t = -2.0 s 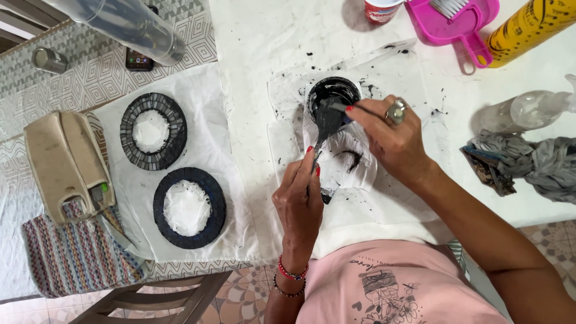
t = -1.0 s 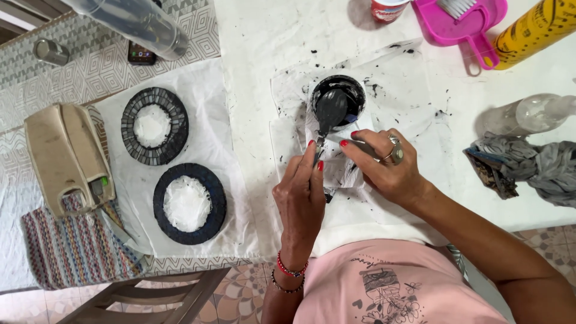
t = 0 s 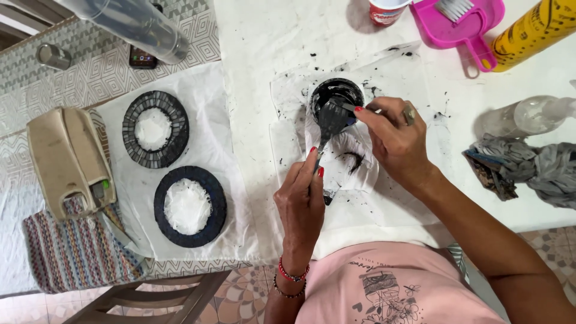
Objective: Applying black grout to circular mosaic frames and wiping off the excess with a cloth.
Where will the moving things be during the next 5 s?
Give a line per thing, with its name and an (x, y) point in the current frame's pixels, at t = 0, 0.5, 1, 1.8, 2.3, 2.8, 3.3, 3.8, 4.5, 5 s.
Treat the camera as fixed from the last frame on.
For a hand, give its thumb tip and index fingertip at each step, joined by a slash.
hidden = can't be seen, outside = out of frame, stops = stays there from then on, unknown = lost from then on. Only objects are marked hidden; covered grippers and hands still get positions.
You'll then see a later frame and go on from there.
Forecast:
small metal knife: (364, 111) (363, 107) (365, 117) (362, 124) (362, 111) (362, 117) (359, 123) (361, 116) (357, 128) (362, 117)
right hand: (370, 113)/(357, 113) (368, 111)/(356, 109) (365, 121)/(355, 119) (360, 133)/(350, 132) (369, 116)/(358, 115) (366, 123)/(356, 122) (364, 132)/(354, 131) (364, 126)/(355, 123) (361, 130)/(352, 128) (366, 119)/(355, 118)

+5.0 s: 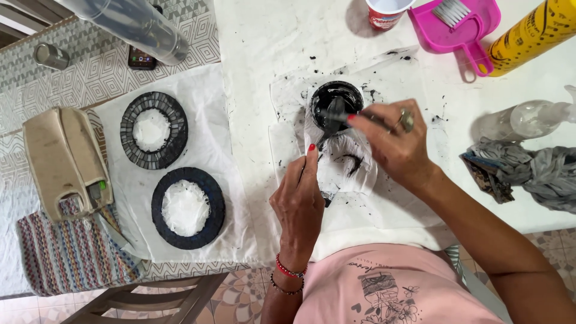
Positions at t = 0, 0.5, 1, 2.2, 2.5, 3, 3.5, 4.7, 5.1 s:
spoon with dark gray handle: (321, 142) (321, 133) (325, 128) (323, 132) (323, 130) (320, 135) (318, 136) (317, 128) (318, 128)
small metal knife: (360, 118) (354, 131) (358, 114) (359, 116) (356, 120) (353, 127) (350, 125) (355, 116) (365, 104)
left hand: (303, 169)/(314, 145) (314, 157)/(316, 135) (318, 147)/(317, 126) (317, 149)/(317, 135) (318, 150)/(316, 136) (315, 156)/(313, 140) (314, 159)/(310, 143) (316, 145)/(312, 133) (317, 147)/(314, 135)
right hand: (364, 120)/(353, 119) (361, 131)/(344, 131) (365, 121)/(350, 118) (362, 123)/(353, 124) (360, 127)/(348, 125) (355, 130)/(344, 129) (353, 130)/(339, 128) (351, 116)/(347, 109) (361, 107)/(354, 101)

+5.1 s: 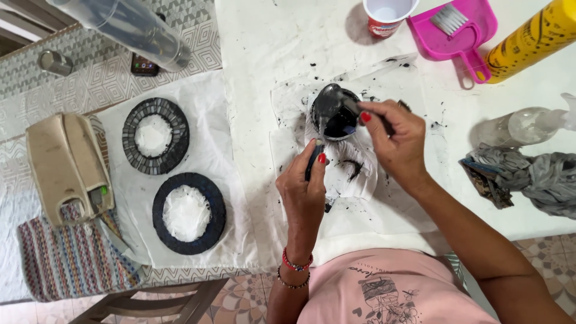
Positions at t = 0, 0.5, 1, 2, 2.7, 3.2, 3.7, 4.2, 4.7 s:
small metal knife: (367, 113) (361, 118) (362, 119) (356, 123) (355, 127) (383, 108) (373, 100) (369, 103) (370, 105)
left hand: (320, 155)/(316, 143) (316, 156)/(313, 145) (314, 159)/(312, 146) (312, 156)/(311, 139) (314, 152)/(314, 135) (312, 154)/(319, 143) (311, 165)/(316, 154) (309, 160)/(314, 150) (311, 161)/(315, 149)
right hand: (363, 116)/(356, 111) (358, 120)/(351, 115) (360, 122)/(353, 117) (351, 120)/(350, 115) (353, 128)/(346, 124) (383, 109)/(381, 102) (373, 100)/(368, 100) (368, 105)/(362, 102) (370, 108)/(362, 105)

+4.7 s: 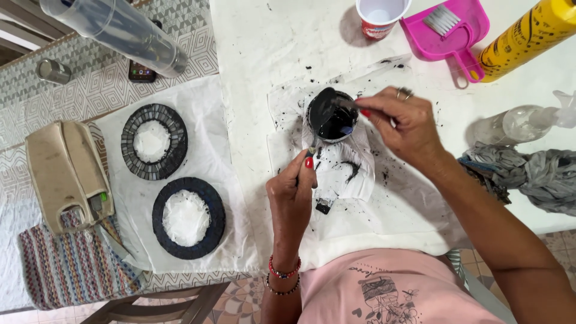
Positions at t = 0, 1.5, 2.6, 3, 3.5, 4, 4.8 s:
spoon with dark gray handle: (314, 142) (323, 132) (319, 142) (316, 141) (318, 144) (318, 156) (312, 156)
small metal knife: (364, 107) (355, 128) (367, 97) (355, 125) (364, 110) (355, 125) (357, 126)
left hand: (308, 163)/(312, 151) (319, 153)/(330, 141) (312, 162)/(312, 149) (312, 159)/(308, 144) (314, 161)/(310, 146) (308, 171)/(309, 159) (303, 174)/(306, 161)
right hand: (365, 110)/(357, 107) (354, 126)/(346, 120) (363, 100)/(359, 95) (355, 126)/(346, 121) (365, 115)/(357, 110) (365, 132)/(352, 129) (361, 130)/(352, 126)

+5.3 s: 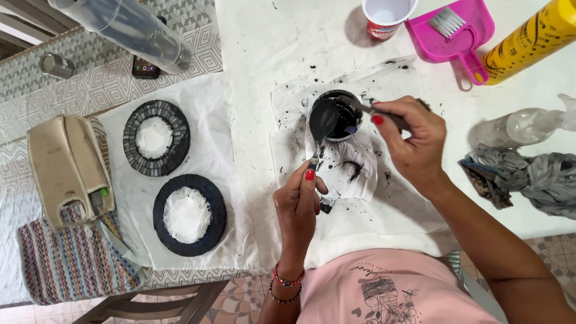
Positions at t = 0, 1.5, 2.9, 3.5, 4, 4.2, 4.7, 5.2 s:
spoon with dark gray handle: (317, 151) (321, 144) (326, 133) (327, 133) (322, 134) (310, 134) (285, 150) (289, 157)
small metal knife: (375, 112) (362, 131) (362, 131) (351, 145) (345, 151) (370, 135) (372, 129) (367, 135)
left hand: (308, 175)/(316, 161) (313, 166)/(319, 153) (319, 158)/(324, 145) (320, 159)/(324, 145) (320, 157)/(323, 142) (310, 157)/(308, 140) (285, 163)/(282, 154) (354, 145)/(344, 133)
right hand: (373, 114)/(373, 109) (363, 130)/(354, 126) (368, 137)/(363, 135) (347, 155)/(347, 153) (341, 156)/(341, 154) (367, 143)/(367, 139) (383, 136)/(374, 135) (374, 144)/(368, 140)

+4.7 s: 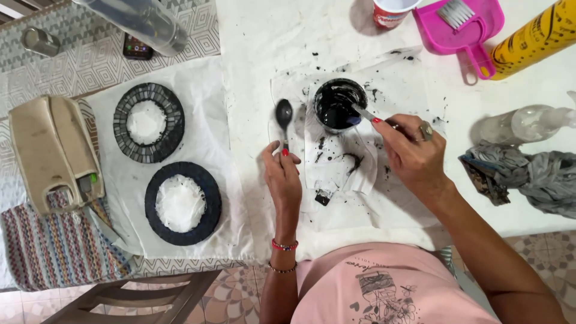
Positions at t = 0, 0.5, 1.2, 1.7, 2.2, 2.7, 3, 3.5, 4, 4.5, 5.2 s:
small metal knife: (376, 121) (371, 127) (384, 131) (384, 131) (358, 139) (359, 132) (367, 118) (366, 121) (375, 119) (400, 123) (395, 118)
spoon with blue handle: (353, 120) (353, 120) (334, 99) (315, 118) (326, 134) (324, 135) (326, 137) (325, 139) (309, 132) (312, 137) (330, 134)
left hand: (284, 154)/(281, 144) (358, 136)/(348, 124) (316, 99)/(316, 90) (291, 153)/(289, 145) (302, 172)/(302, 175) (298, 173)/(299, 176) (300, 174)/(300, 177) (297, 178)/(297, 179) (289, 172)/(288, 171) (305, 172)/(305, 147) (321, 163)/(336, 152)
right hand: (387, 129)/(378, 128) (378, 136)/(372, 132) (395, 141)/(387, 138) (387, 141)/(383, 132) (363, 146)/(351, 140) (364, 137)/(356, 131) (372, 127)/(368, 118) (372, 129)/(367, 121) (382, 121)/(377, 106) (405, 121)/(408, 107) (395, 122)/(397, 110)

